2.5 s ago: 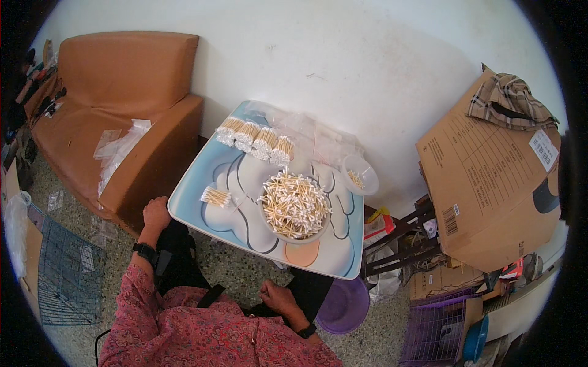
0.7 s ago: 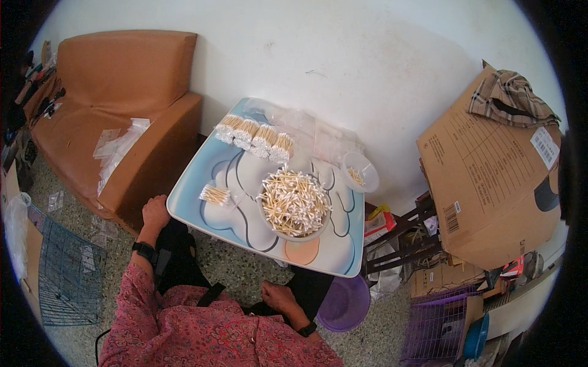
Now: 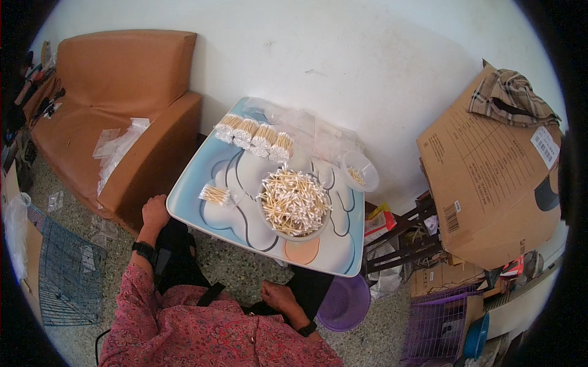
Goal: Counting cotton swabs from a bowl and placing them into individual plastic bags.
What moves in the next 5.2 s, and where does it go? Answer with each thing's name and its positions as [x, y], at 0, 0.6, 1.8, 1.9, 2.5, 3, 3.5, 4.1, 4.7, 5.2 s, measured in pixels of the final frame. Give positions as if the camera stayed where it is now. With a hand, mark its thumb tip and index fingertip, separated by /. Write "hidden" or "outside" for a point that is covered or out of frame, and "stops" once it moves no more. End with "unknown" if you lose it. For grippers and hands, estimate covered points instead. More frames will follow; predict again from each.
right hand: [263, 293]/[266, 290] [263, 294]/[266, 291] [262, 293]/[266, 290] [262, 293]/[266, 290] [263, 294]/[266, 291] [262, 293]/[266, 290] [262, 295]/[266, 292] [274, 295]/[278, 293] [295, 283]/[299, 277] [290, 220]/[293, 209]

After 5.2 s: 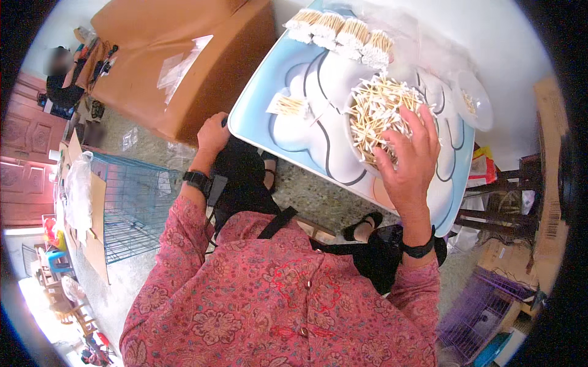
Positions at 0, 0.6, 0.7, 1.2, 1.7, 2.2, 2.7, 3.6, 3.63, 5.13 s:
wooden cotton swab: hidden hidden hidden hidden [428, 143] [415, 147] [407, 142] [398, 145] [398, 145] [366, 157]
left hand: [231, 120]/[226, 118] [219, 122]/[216, 120] [214, 124]/[213, 121] [254, 96]/[258, 93] [418, 124]/[409, 142] [417, 147]/[408, 142] [410, 145]/[408, 139] [393, 146]/[394, 141] [389, 145]/[391, 140] [382, 154]/[384, 159]
right hand: [384, 150]/[391, 135] [395, 137]/[398, 133] [401, 138]/[405, 133] [428, 119]/[431, 116] [441, 152]/[449, 148] [430, 156]/[434, 154] [422, 154]/[426, 151] [415, 149]/[419, 138] [413, 148]/[419, 136] [433, 123]/[440, 119]

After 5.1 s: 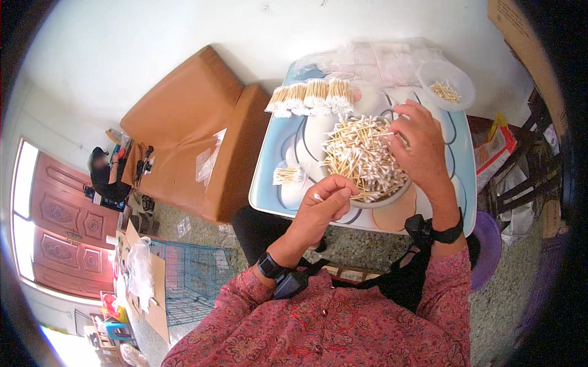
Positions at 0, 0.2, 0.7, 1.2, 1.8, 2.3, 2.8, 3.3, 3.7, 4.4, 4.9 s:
wooden cotton swab: [335, 197] [336, 198] [324, 193] [316, 196] [314, 202] [314, 203] [319, 204] [337, 203] [337, 202] [338, 201] [343, 204]
wooden cotton swab: [382, 136] [392, 130] [365, 175] [338, 176] [341, 180] [339, 181] [347, 180] [348, 188] [342, 193] [343, 196] [348, 201]
left hand: [348, 189]/[353, 192] [350, 192]/[356, 193] [343, 173]/[351, 189] [344, 180]/[342, 178] [341, 183]/[337, 177] [338, 184]/[332, 182] [345, 186]/[339, 181] [361, 190]/[360, 184] [354, 191]/[362, 193] [354, 191]/[370, 196] [361, 195]/[378, 199]
right hand: [394, 137]/[397, 131] [412, 134]/[415, 129] [381, 171]/[383, 165] [365, 178]/[367, 170] [360, 183]/[362, 174] [357, 183]/[359, 176] [359, 179]/[359, 171] [355, 179]/[354, 171] [346, 188]/[342, 182] [378, 150]/[378, 139] [384, 141]/[385, 131]

